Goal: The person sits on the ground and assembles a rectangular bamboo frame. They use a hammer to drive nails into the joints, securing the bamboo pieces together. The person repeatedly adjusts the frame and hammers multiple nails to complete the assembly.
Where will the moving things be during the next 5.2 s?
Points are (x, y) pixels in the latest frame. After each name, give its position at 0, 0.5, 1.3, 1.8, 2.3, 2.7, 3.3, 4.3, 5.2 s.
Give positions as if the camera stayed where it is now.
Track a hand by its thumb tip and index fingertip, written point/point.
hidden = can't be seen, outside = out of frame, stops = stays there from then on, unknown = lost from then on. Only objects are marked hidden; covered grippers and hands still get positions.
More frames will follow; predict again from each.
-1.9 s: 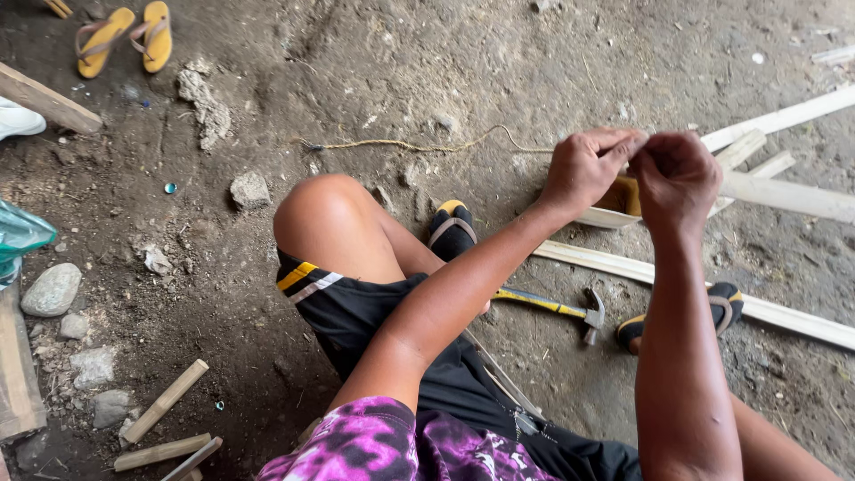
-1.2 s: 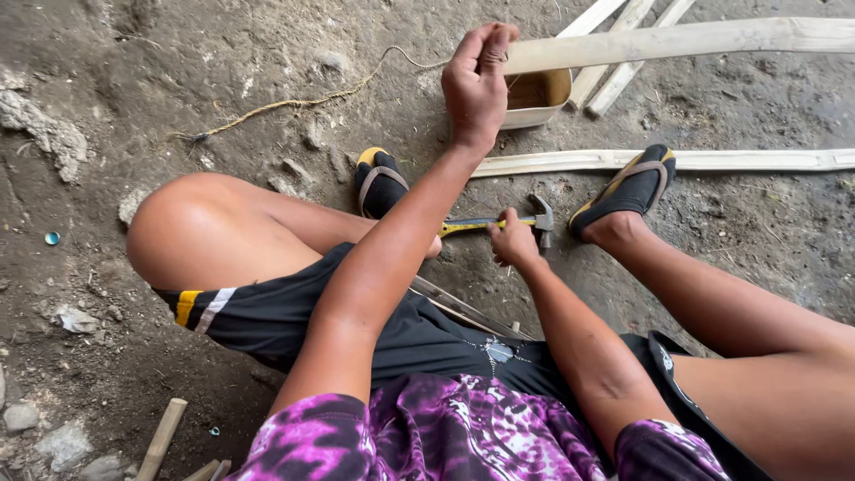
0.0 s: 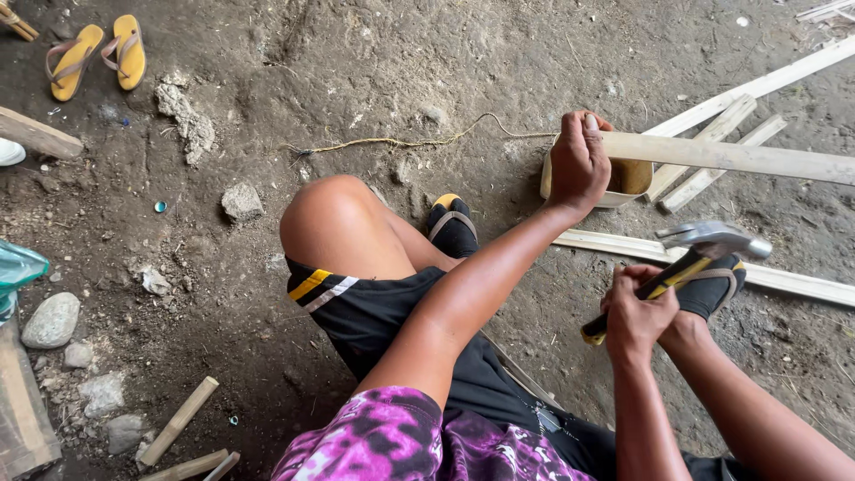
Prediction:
claw hammer with yellow and black handle: (675, 275) (655, 87) (635, 109) (633, 107) (634, 103) (632, 103) (634, 117) (635, 109) (661, 138)
long rectangular bamboo frame: (741, 158) (774, 166) (793, 168) (785, 164) (776, 162) (776, 164) (774, 166) (775, 167) (787, 160)
left hand: (593, 118)/(595, 121) (575, 110)/(581, 116) (562, 106)/(576, 118) (572, 98)/(586, 112) (575, 99)/(589, 114) (573, 100)/(585, 115) (557, 90)/(556, 97) (595, 136)/(595, 129) (587, 132)/(591, 120)
right hand: (615, 261)/(633, 260) (621, 120)/(629, 99) (611, 132)/(616, 132) (604, 130)/(614, 129) (604, 130)/(615, 128) (603, 131)/(619, 138) (603, 134)/(612, 128) (602, 134)/(615, 131) (678, 213)/(683, 225)

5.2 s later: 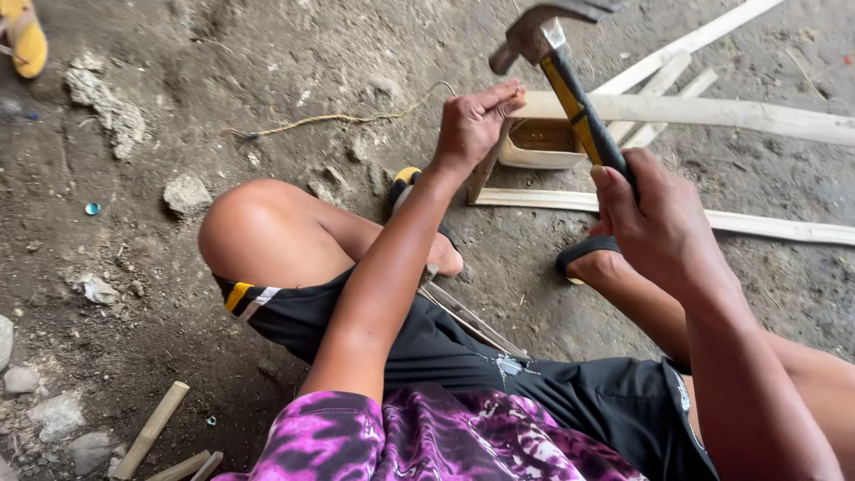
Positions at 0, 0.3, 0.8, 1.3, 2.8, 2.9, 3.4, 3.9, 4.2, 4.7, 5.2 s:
claw hammer with yellow and black handle: (577, 110) (599, 108) (673, 82) (603, 131) (573, 44) (570, 40) (593, 80) (768, 71) (778, 66) (739, 93) (586, 114)
long rectangular bamboo frame: (721, 114) (742, 123) (738, 127) (706, 111) (697, 120) (701, 116) (707, 118) (696, 117) (690, 115) stops
left hand: (522, 104)/(526, 90) (528, 104)/(529, 91) (524, 106)/(525, 93) (522, 101)/(523, 89) (544, 114)/(517, 81) (549, 115)/(514, 92) (549, 106)/(527, 108) (550, 112)/(522, 111) stops
right hand: (608, 185)/(617, 196) (621, 167)/(638, 184) (672, 155)/(673, 178) (618, 187)/(626, 211) (568, 105)/(589, 104) (563, 105)/(583, 102) (591, 156)/(604, 149) (673, 109)/(639, 156) (716, 146)/(682, 171) (712, 145)/(669, 179) (613, 168)/(629, 191)

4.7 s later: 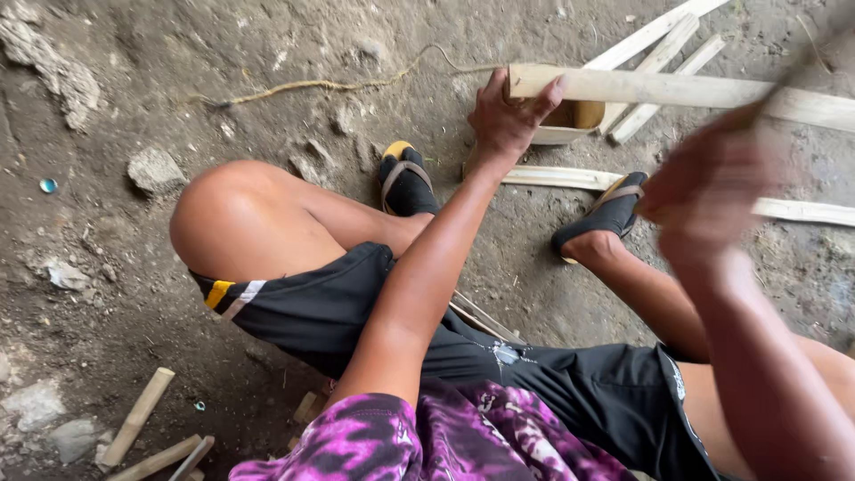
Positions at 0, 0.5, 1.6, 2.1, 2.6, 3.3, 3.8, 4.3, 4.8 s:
claw hammer with yellow and black handle: (788, 77) (601, 91) outside outside (677, 19) (594, 106) (589, 115) (643, 73) (769, 39)
long rectangular bamboo frame: (701, 92) (707, 90) (800, 82) (756, 104) (763, 120) (731, 98) (730, 102) (732, 96) (771, 105)
small metal nail: hidden hidden hidden hidden hidden (496, 11) (515, 62) stops
left hand: (564, 91)/(528, 84) (558, 91)/(526, 86) (562, 121)/(552, 119) (547, 194)/(545, 203) (556, 71)/(554, 62) (507, 19)/(509, 11) (527, 55)/(518, 50) stops
right hand: (754, 133)/(699, 167) (625, 150)/(639, 175) (651, 52)/(662, 78) (654, 54)/(651, 69) (655, 72)/(659, 97) (584, 161)/(578, 179) (579, 160)/(580, 178) (637, 157)/(620, 164) (682, 131)/(665, 139)

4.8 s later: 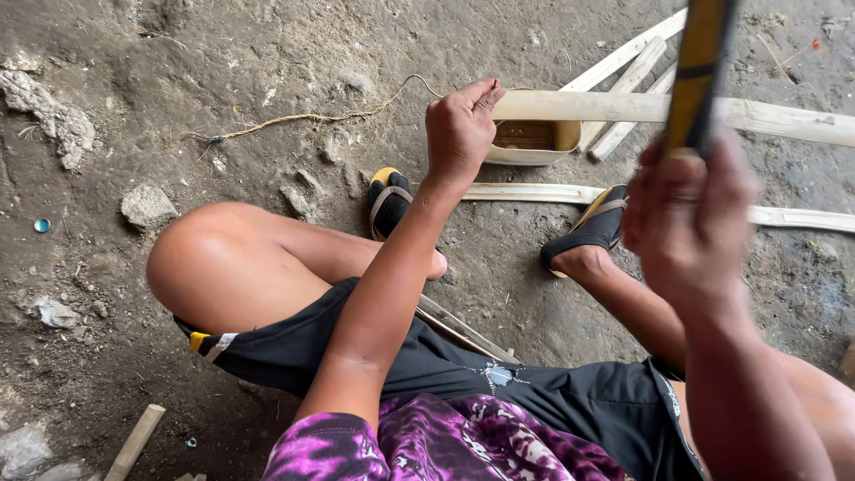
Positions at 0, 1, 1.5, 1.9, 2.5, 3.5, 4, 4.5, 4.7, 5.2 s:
claw hammer with yellow and black handle: (697, 73) (795, 87) (800, 154) (785, 161) (657, 91) (690, 219) (585, 238) stops
long rectangular bamboo frame: (741, 115) (687, 123) (699, 130) (698, 127) (711, 132) (740, 99) (660, 94) (511, 62) (523, 102) (503, 105)
short bamboo slat: (621, 131) (621, 131) (621, 131) (621, 131) (621, 131) (621, 131) (621, 131) (621, 131) (621, 131) (660, 107)
small metal nail: (496, 87) (488, 109) (488, 109) (488, 109) (488, 109) hidden hidden hidden hidden hidden
left hand: (500, 82)/(495, 75) (525, 127)/(509, 110) (530, 127)/(511, 119) (530, 129)/(514, 115) (534, 132)/(520, 117) (611, 123)/(614, 49) (492, 48)/(497, 58) (647, 141)/(667, 83) (634, 124)/(653, 109) (574, 130)/(577, 120)
right hand: (644, 150)/(631, 157) (756, 167)/(705, 170) (685, 191)/(673, 216) (670, 209)/(656, 220) (663, 171)/(640, 201) (649, 222)/(648, 225) (624, 186)/(619, 188) (552, 71)/(542, 70) (450, 147)/(450, 128) (594, 165)/(598, 164)

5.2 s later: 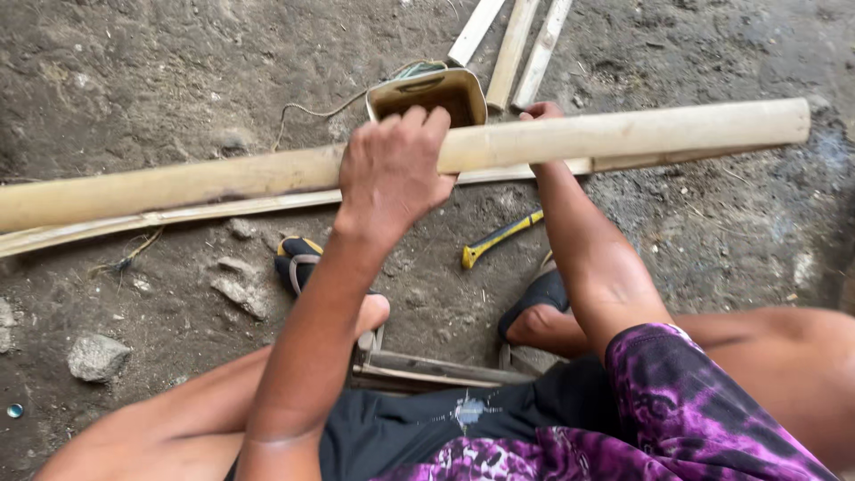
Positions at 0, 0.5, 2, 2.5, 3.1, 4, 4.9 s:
long rectangular bamboo frame: (327, 168) (380, 162) (325, 145) (316, 172) (307, 173) (248, 214) (200, 219)
short bamboo slat: (542, 51) (530, 60) (471, 207) (468, 168) (458, 186) (373, 239) (369, 220)
left hand: (429, 153)/(425, 143) (349, 156)/(361, 139) (436, 129)/(436, 117) (438, 140)/(434, 125) (461, 182)/(459, 118) (440, 188)/(425, 152) (418, 182)/(418, 148)
right hand: (526, 106)/(531, 101) (507, 141)/(511, 128) (457, 196)/(463, 185) (450, 169)/(446, 164) (450, 168)/(443, 164) (429, 94)/(429, 62) (383, 108)/(381, 88)

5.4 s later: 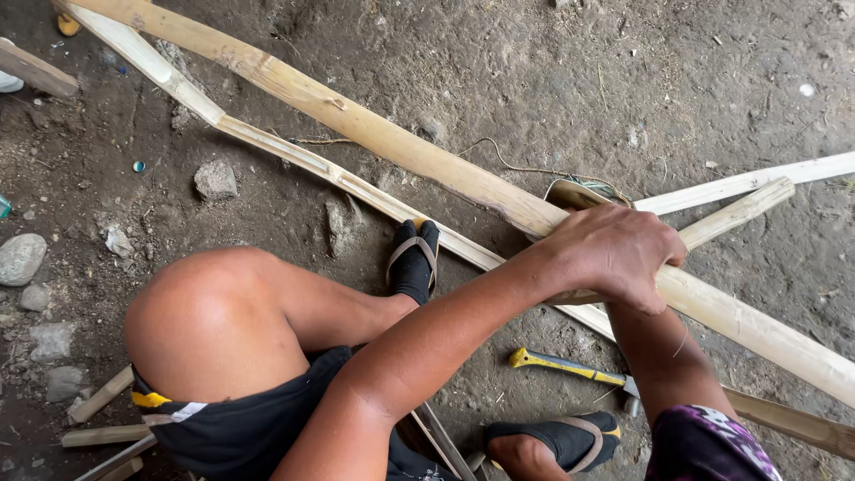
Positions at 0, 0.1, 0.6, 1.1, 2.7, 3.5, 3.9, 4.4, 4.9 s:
claw hammer with yellow and black handle: (581, 370) (581, 370) (581, 370) (581, 370) (676, 433) (762, 449) outside (751, 420) outside
long rectangular bamboo frame: (448, 170) (449, 171) (465, 171) (540, 193) (548, 204) (547, 214) (555, 211) (547, 201) (550, 195)
short bamboo slat: (577, 297) (575, 297) (601, 310) (633, 333) (634, 332) (629, 336) (633, 331) (629, 328) (620, 320)
left hand: (641, 304)/(664, 277) (636, 303)/(660, 275) (656, 314)/(663, 294) (753, 317)/(759, 301) (747, 307)/(750, 288) (705, 324)/(713, 317) (703, 321)/(710, 318) (681, 331)/(705, 293) (661, 303)/(654, 275)
right hand: (596, 191)/(605, 182) (601, 194)/(610, 185) (640, 222)/(645, 214) (821, 395)/(820, 407) (630, 429)/(632, 417) outside outside outside outside

